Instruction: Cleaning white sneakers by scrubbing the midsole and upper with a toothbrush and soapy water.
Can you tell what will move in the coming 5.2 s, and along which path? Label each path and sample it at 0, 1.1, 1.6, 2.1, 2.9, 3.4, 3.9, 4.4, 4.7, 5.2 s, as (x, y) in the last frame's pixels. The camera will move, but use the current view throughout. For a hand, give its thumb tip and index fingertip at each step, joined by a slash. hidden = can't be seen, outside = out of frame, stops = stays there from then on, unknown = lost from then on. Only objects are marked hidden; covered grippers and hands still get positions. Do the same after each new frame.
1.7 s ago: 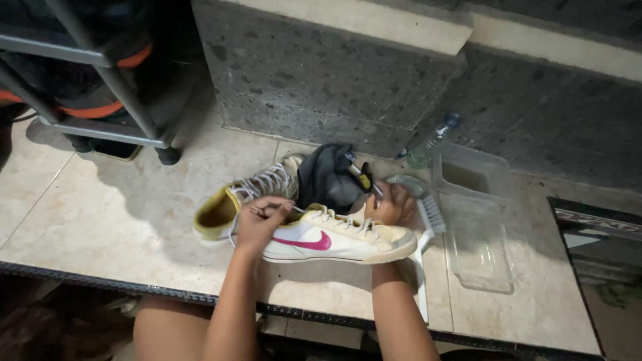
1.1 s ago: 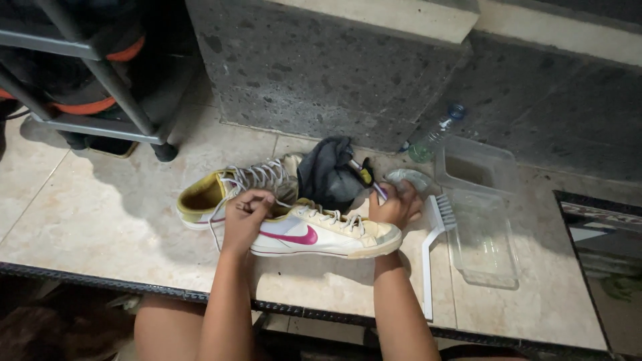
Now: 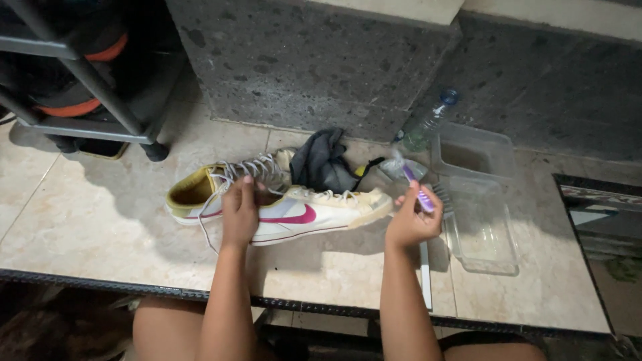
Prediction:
white sneaker with pink swoosh: (311, 215) (338, 205) (340, 207) (344, 207) (346, 206) (346, 206) (340, 192) (349, 192) stops
purple and white toothbrush: (413, 180) (428, 186) (427, 188) (429, 190) (430, 192) (442, 180) (389, 182) (364, 204) (369, 200) (369, 204)
left hand: (248, 176)/(263, 189) (284, 178)/(296, 166) (280, 191)/(285, 194) (277, 193)/(281, 201) (286, 188)/(283, 200) (293, 187)/(291, 201) (303, 179)/(308, 180) (310, 185)/(308, 192) (305, 185)/(300, 196) (305, 184)/(299, 199)
right hand: (416, 183)/(425, 188) (449, 190)/(442, 194) (446, 191)/(441, 195) (446, 193)/(442, 199) (448, 193)/(445, 199) (465, 201)/(466, 196) (395, 189)/(405, 191) (382, 197)/(375, 196) (388, 196)/(382, 193) (390, 201)/(383, 199)

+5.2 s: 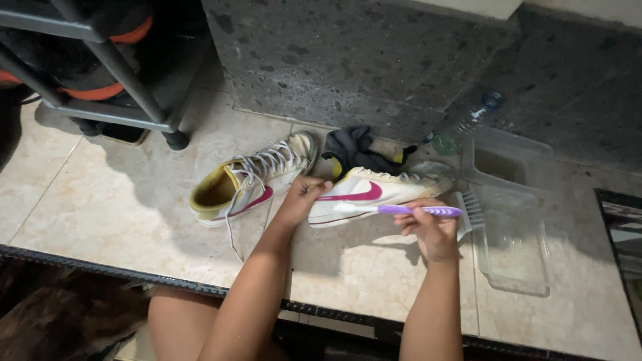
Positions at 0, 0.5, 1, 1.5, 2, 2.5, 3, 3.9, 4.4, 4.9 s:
purple and white toothbrush: (395, 210) (389, 209) (385, 209) (387, 213) (417, 209) (397, 212) (401, 213) (410, 211) (413, 209) (406, 212)
right hand: (419, 209)/(411, 205) (410, 209)/(401, 206) (405, 209)/(396, 205) (406, 211)/(396, 208) (441, 204)/(444, 197) (421, 206)/(424, 203) (423, 209)/(428, 207) (430, 209)/(437, 205) (435, 209)/(442, 205) (426, 211)/(434, 211)

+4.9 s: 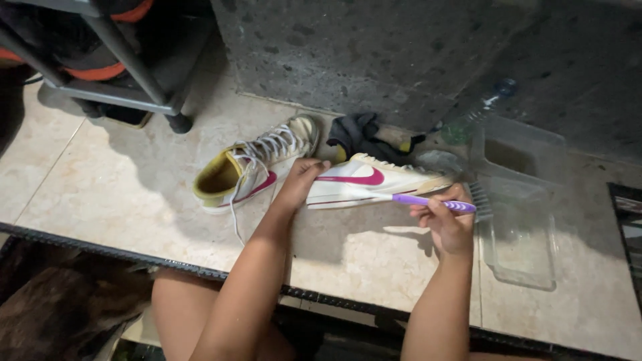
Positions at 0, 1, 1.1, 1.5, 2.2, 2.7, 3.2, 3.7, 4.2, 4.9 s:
white sneaker with pink swoosh: (376, 183) (377, 182) (376, 182) (377, 181) (377, 182) (377, 183) (387, 212) (384, 204) (384, 200) (364, 173)
purple and white toothbrush: (411, 200) (391, 205) (394, 207) (380, 208) (395, 200) (428, 207) (446, 179) (439, 186) (442, 184) (426, 187)
left hand: (324, 164)/(321, 177) (328, 165)/(323, 178) (328, 165)/(321, 178) (329, 166)/(322, 180) (329, 166)/(324, 178) (326, 166)/(322, 180) (357, 239)/(363, 233) (363, 225)/(354, 226) (367, 216)/(374, 179) (363, 173)/(344, 139)
right hand: (432, 199)/(441, 200) (406, 207)/(420, 207) (415, 207)/(427, 208) (396, 210)/(411, 210) (410, 203)/(422, 203) (443, 204)/(450, 205) (461, 190)/(455, 189) (453, 193)/(448, 195) (448, 193)/(443, 194) (438, 183)/(433, 188)

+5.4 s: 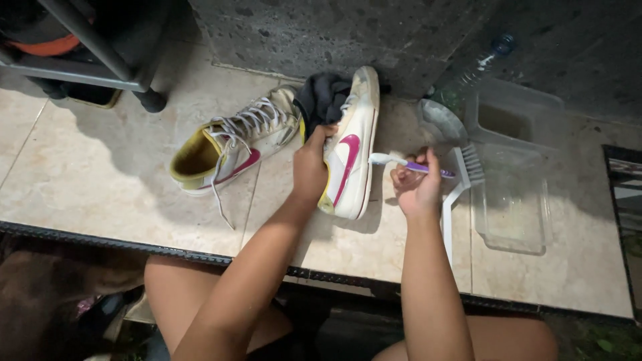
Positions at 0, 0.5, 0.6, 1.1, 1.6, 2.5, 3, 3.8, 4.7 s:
purple and white toothbrush: (411, 165) (407, 175) (406, 175) (406, 173) (401, 175) (403, 168) (399, 174) (403, 173) (404, 176)
left hand: (349, 147)/(338, 132) (337, 139)/(335, 128) (338, 141)/(335, 129) (340, 146)/(335, 120) (338, 144)/(337, 120) (343, 146)/(337, 121) (341, 145)/(337, 121) (352, 152)/(340, 130) (349, 152)/(342, 125)
right hand: (430, 150)/(419, 162) (431, 152)/(413, 169) (425, 153)/(411, 170) (423, 155)/(412, 170) (417, 156)/(406, 169) (418, 155)/(403, 165) (415, 156)/(400, 169) (425, 156)/(406, 167) (411, 162)/(405, 169)

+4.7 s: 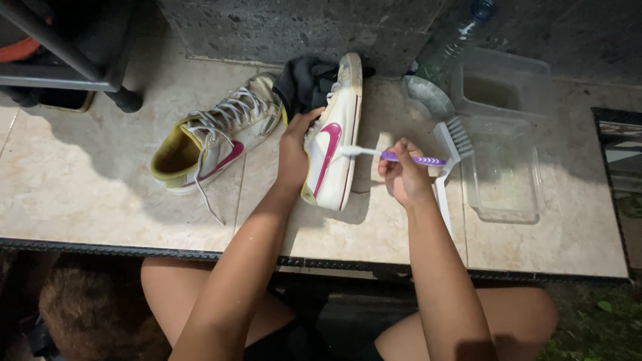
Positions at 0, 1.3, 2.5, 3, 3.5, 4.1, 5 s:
left hand: (333, 136)/(323, 108) (334, 138)/(322, 117) (333, 139)/(320, 117) (332, 137)/(322, 115) (315, 127)/(319, 113) (317, 127)/(320, 112) (324, 132)/(320, 113)

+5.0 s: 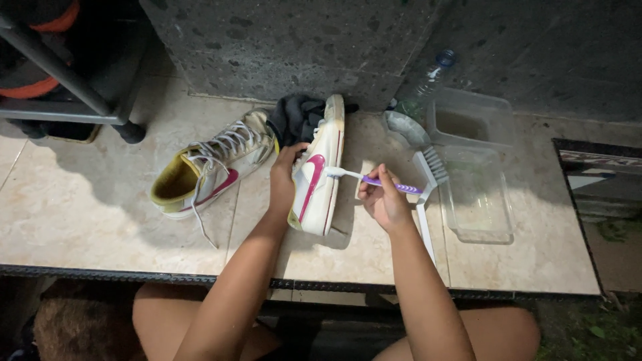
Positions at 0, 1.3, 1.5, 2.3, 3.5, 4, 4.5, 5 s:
purple and white toothbrush: (373, 180) (370, 177) (367, 181) (359, 189) (370, 182) (386, 178) (388, 179) (383, 182)
left hand: (312, 161)/(309, 144) (314, 162)/(310, 145) (315, 161)/(310, 144) (316, 164)/(309, 144) (328, 172)/(318, 145) stops
right hand: (383, 165)/(370, 175) (363, 180)/(366, 171) (368, 177)/(365, 175) (360, 183)/(367, 186) (370, 177)/(377, 180) (387, 172)/(395, 176) (387, 172)/(395, 177) (382, 175)/(389, 179)

